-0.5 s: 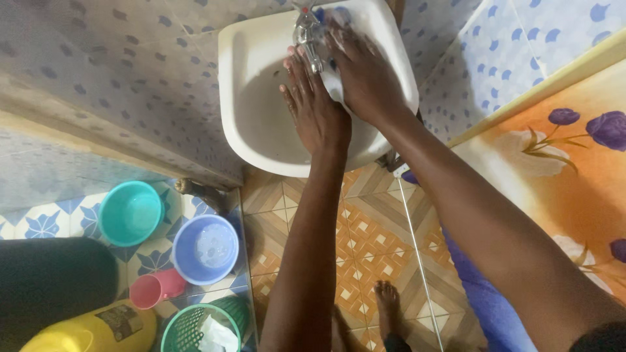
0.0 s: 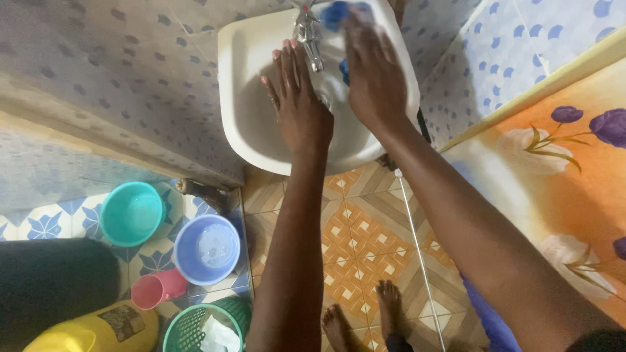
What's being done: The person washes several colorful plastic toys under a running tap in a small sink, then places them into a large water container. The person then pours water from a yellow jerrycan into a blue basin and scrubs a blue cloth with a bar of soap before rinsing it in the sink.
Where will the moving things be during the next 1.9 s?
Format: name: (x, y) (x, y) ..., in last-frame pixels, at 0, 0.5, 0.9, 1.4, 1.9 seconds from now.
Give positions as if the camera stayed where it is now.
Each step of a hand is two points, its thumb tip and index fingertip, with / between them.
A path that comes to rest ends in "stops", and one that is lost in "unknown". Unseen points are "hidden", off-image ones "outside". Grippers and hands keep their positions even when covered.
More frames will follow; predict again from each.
blue cloth: (342, 22) (348, 20) (320, 29) (290, 82) (267, 85)
left hand: (303, 103)/(294, 47) (273, 122)/(269, 58) (284, 113)/(276, 61) (258, 107)/(241, 63) (254, 105)/(235, 66)
right hand: (355, 66)/(352, 26) (345, 78)/(336, 29) (305, 69)/(315, 40) (285, 98)/(288, 88) (262, 94)/(260, 90)

